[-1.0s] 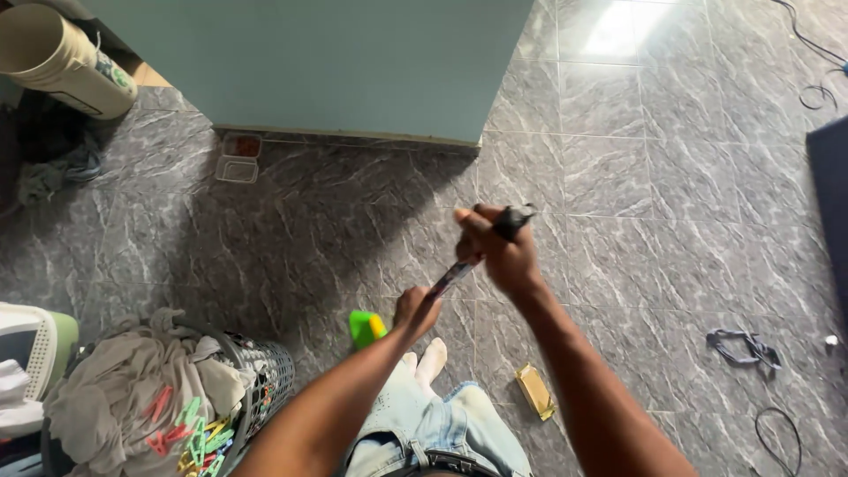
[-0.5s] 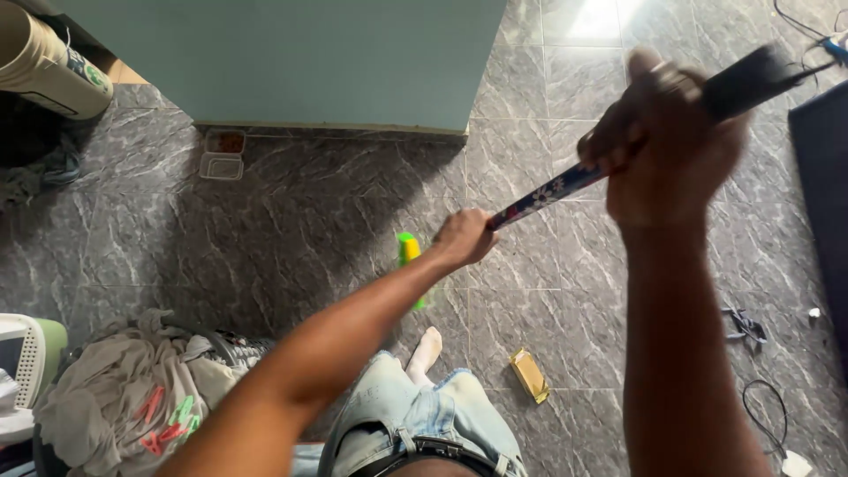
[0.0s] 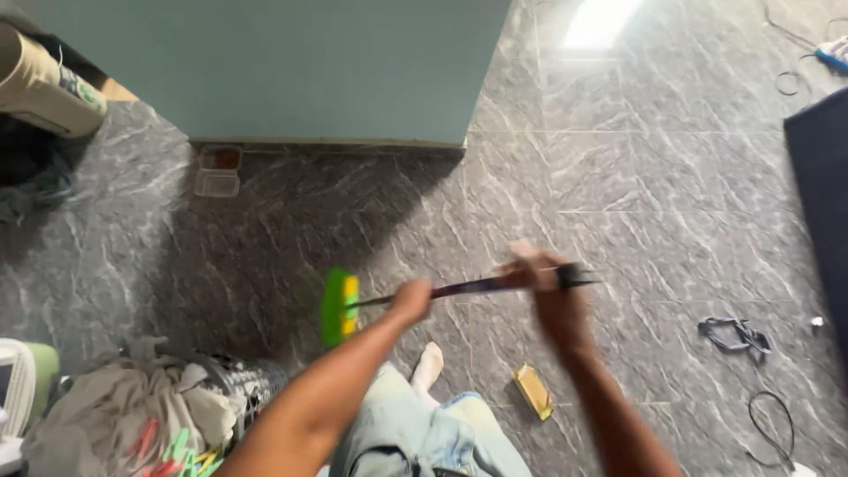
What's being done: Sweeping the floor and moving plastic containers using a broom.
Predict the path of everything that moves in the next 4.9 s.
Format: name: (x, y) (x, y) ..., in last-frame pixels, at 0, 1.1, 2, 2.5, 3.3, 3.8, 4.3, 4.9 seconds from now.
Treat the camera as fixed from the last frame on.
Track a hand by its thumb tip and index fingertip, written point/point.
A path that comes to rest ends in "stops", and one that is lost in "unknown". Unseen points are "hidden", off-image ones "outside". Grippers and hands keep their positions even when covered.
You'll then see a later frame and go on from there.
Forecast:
green broom with floral handle: (439, 291) (298, 237) (336, 148) (320, 132) (428, 133) (457, 174) (534, 217) (512, 207)
left hand: (427, 294)/(432, 293) (329, 254)/(325, 255) (349, 175)/(351, 175) (342, 161)/(342, 164) (439, 161)/(437, 169) (449, 190)/(452, 191) (522, 226)/(524, 229) (500, 218)/(501, 221)
right hand: (518, 249)/(506, 262) (323, 204)/(323, 208) (410, 50)/(404, 61) (356, 56)/(350, 71) (508, 56)/(502, 82) (534, 154)/(523, 161) (628, 215)/(608, 224) (588, 224)/(577, 227)

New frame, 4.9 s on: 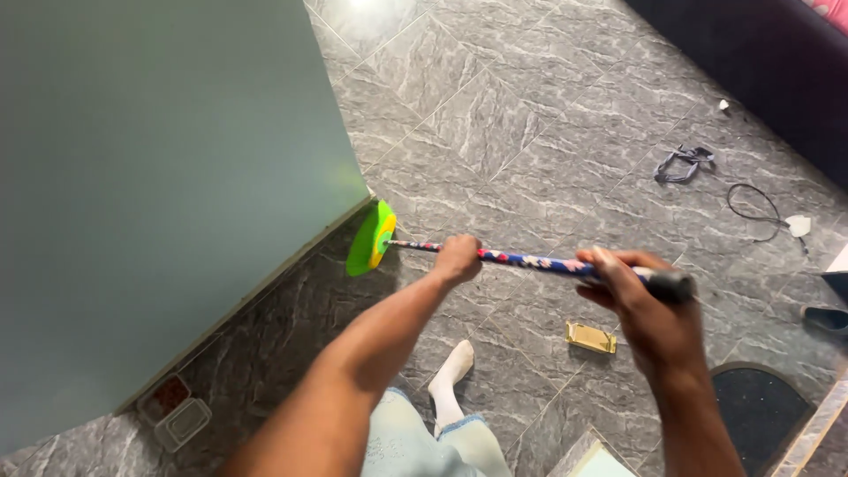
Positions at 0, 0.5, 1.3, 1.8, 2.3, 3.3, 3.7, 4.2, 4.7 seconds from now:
green broom with floral handle: (486, 254) (500, 223) (488, 279) (564, 270) (485, 343) (378, 345) (160, 363) (135, 340) (93, 351)
left hand: (473, 256)/(476, 256) (486, 229)/(485, 231) (469, 285)/(466, 285) (538, 270)/(542, 269) (465, 340)/(462, 338) (402, 334)/(405, 323) (247, 343)/(238, 337) (211, 331)/(205, 322) (80, 433)/(76, 429)
right hand: (600, 255)/(586, 261) (646, 221)/(629, 226) (627, 286)/(606, 292) (725, 271)/(712, 295) (615, 313)/(606, 340) (316, 327)/(339, 342) outside/(9, 391) outside/(10, 361) (67, 326)/(91, 330)

